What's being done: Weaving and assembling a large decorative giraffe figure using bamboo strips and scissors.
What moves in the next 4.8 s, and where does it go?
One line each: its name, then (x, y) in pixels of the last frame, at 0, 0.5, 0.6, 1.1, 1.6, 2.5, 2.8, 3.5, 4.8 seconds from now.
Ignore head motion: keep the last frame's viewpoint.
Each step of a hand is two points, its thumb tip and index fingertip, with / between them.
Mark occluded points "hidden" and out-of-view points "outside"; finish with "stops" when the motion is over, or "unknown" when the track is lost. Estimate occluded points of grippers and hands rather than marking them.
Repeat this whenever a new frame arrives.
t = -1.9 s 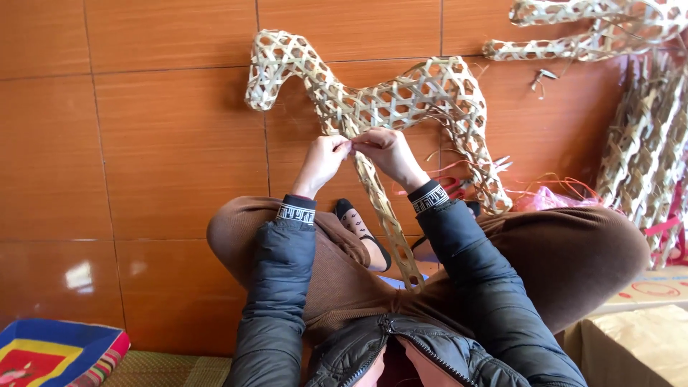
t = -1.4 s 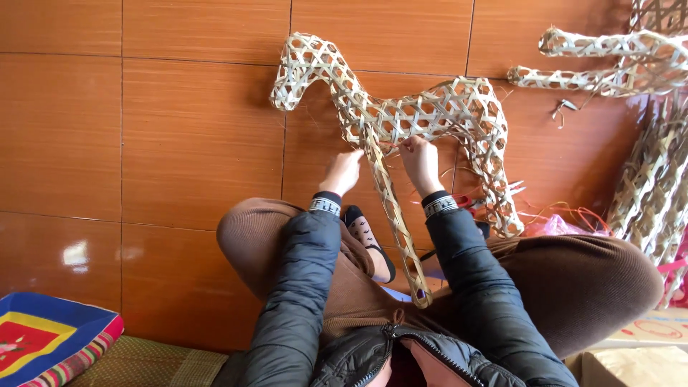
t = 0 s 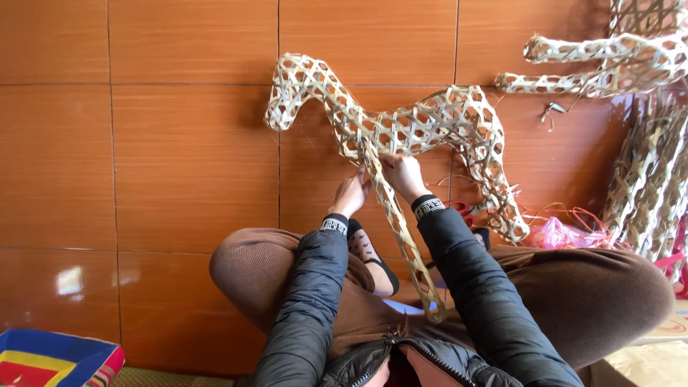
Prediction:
woven bamboo giraffe figure: (403, 131) (408, 136) (406, 136) (405, 127) (407, 133) (426, 144) stops
left hand: (369, 186)/(364, 165) (370, 184)/(371, 183) (372, 183)/(374, 184) (371, 159)/(376, 156) (360, 158)/(357, 154) (393, 153)/(393, 161) (400, 166)/(398, 161) (394, 164)/(396, 160) (392, 160)/(390, 162)
right hand: (380, 164)/(379, 161) (385, 173)/(380, 163) (385, 172)/(382, 161) (391, 160)/(387, 152) (389, 163)/(390, 155) (400, 178)/(401, 176) (401, 163)/(404, 169) (401, 160)/(400, 158) (395, 161)/(394, 158)

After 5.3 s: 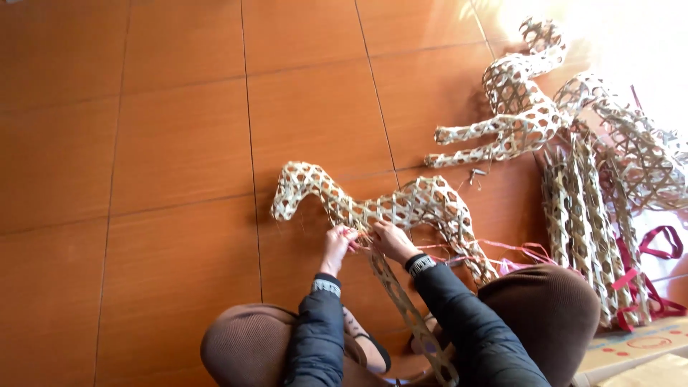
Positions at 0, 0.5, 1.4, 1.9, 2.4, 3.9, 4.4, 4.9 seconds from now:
thin red tying string: (357, 243) (363, 240) (365, 231) (367, 234) (360, 233) (359, 236) (367, 228) (373, 215)
left hand: (356, 229)/(353, 236) (358, 225)/(361, 235) (368, 238)/(370, 235) (367, 242)/(367, 239) (362, 237)/(363, 235) (361, 239)/(359, 239) (360, 245)/(360, 248) (368, 231)/(368, 237)
right hand: (371, 237)/(377, 235) (366, 235)/(364, 237) (382, 226)/(379, 223) (385, 227)/(375, 215) (363, 238)/(358, 230) (362, 238)/(359, 237) (373, 224)/(369, 215) (406, 231)/(394, 217)

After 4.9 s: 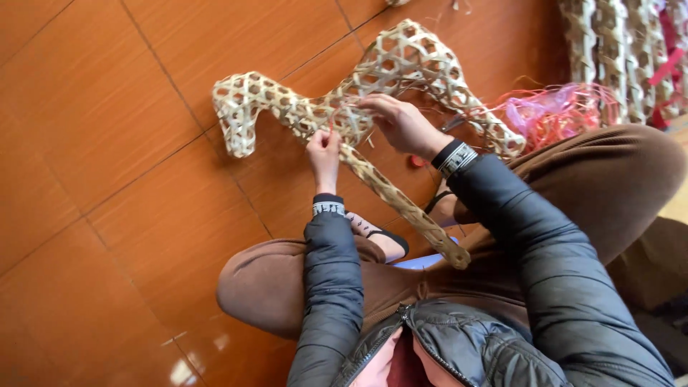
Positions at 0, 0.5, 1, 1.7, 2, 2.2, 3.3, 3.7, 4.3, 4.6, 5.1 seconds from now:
red-handled scissors: (421, 157) (441, 136) (443, 129) (412, 186) (395, 158) (361, 144) (389, 201) stops
thin red tying string: (335, 116) (344, 114) (332, 108) (321, 113) (323, 117) (325, 118) (364, 134) (368, 139) (380, 131) (370, 133) (373, 139)
left hand: (338, 135)/(340, 142) (343, 126)/(341, 126) (332, 129)/(334, 126) (327, 122)/(314, 103) (327, 123)/(321, 104) (330, 124)/(327, 109) (352, 134)/(359, 128) (369, 146)/(376, 138) (372, 141)/(373, 118) (372, 136)/(373, 134) (368, 139)/(368, 136)
right hand: (380, 125)/(360, 114) (409, 144)/(423, 143) (422, 148)/(436, 136) (415, 204)/(414, 193) (407, 178)/(409, 153) (374, 159)/(374, 134) (375, 134)/(373, 128) (372, 146)/(372, 135) (385, 133)/(386, 128) (382, 140)/(381, 135) (383, 141)/(381, 139)

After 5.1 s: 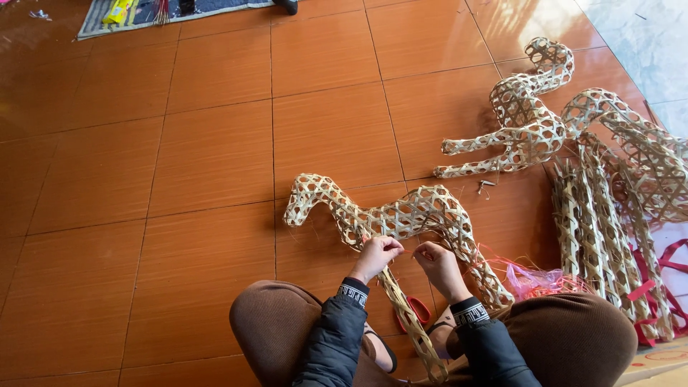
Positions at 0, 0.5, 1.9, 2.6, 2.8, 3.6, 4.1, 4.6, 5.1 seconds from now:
woven bamboo giraffe figure: (392, 220) (381, 230) (385, 215) (446, 185) (448, 185) (443, 198) (438, 195) (437, 196) (432, 190)
thin red tying string: (406, 253) (398, 256) (368, 286) (399, 197) (391, 199) (406, 203) (399, 201) (389, 197) (384, 196)
left hand: (402, 252)/(402, 251) (358, 242)/(361, 242) (343, 200)/(345, 208) (394, 189)/(395, 199) (399, 193)/(403, 199) (395, 198)/(398, 199) (395, 200)/(398, 198) (386, 198)/(394, 195) (378, 193)/(383, 199)
right hand: (415, 256)/(414, 254) (414, 261)/(414, 261) (378, 288)/(380, 289) (420, 199)/(422, 200) (410, 198)/(411, 200) (426, 208)/(426, 209) (410, 204)/(411, 205) (393, 204)/(389, 190) (396, 206)/(391, 184)

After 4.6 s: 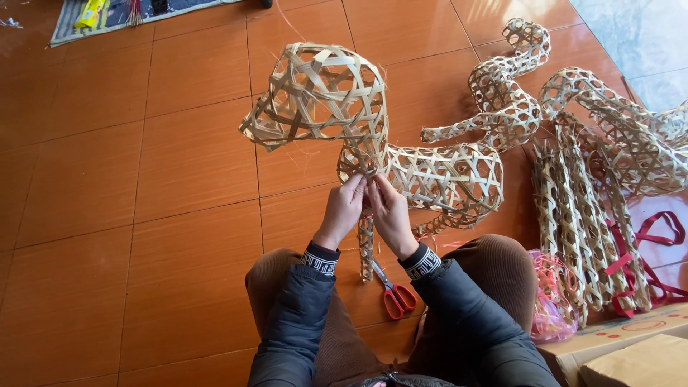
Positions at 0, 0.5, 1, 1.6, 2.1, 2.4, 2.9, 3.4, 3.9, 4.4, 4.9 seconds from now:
woven bamboo giraffe figure: (414, 175) (409, 170) (404, 170) (404, 168) (396, 167) (397, 170) (395, 174) (395, 174) (390, 180) (393, 178) (395, 177)
thin red tying string: (368, 180) (363, 178) (359, 181) (365, 185) (364, 184) (351, 193) (343, 207) (354, 214) (348, 217) (350, 209) (352, 200)
left hand: (364, 180)/(372, 177) (357, 175)/(362, 182) (353, 179)/(353, 182) (364, 191)/(362, 196) (366, 192)/(367, 189) (359, 196)/(360, 196) (353, 202)/(351, 199) (354, 206)/(350, 214) (349, 203)/(353, 197) stops
right hand: (371, 185)/(367, 172) (375, 187)/(369, 167) (370, 192)/(364, 168) (372, 183)/(374, 184) (362, 201)/(363, 198) (368, 186)/(357, 185) (362, 196)/(359, 199) (360, 196)/(351, 192) (357, 204)/(346, 196) (357, 202)/(352, 200) (356, 199)/(362, 198)

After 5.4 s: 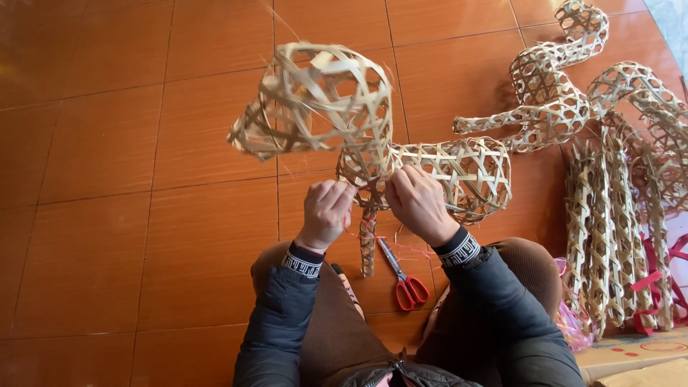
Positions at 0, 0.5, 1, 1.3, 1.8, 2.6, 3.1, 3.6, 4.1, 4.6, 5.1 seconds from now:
thin red tying string: (365, 220) (364, 215) (355, 214) (346, 210) (376, 195) (368, 190) (369, 192) (365, 179) (371, 184) (367, 185) (362, 192)
left hand: (354, 196)/(356, 188) (375, 199)/(369, 206) (371, 199)/(374, 202) (369, 198)/(372, 202) (371, 194)/(376, 193) (376, 194)/(373, 195) (369, 189)/(375, 188) (367, 182)/(360, 181) (370, 190)/(369, 177) (364, 188)/(353, 174) (372, 195)/(363, 185)
right hand: (390, 181)/(396, 188) (391, 179)/(391, 183) (386, 195)/(390, 203) (396, 193)/(396, 205) (377, 201)/(384, 204) (383, 200)/(360, 185) (380, 192)/(372, 191) (375, 195)/(372, 193) (369, 192)/(376, 194) (368, 192)/(366, 188) (368, 194)/(359, 190)

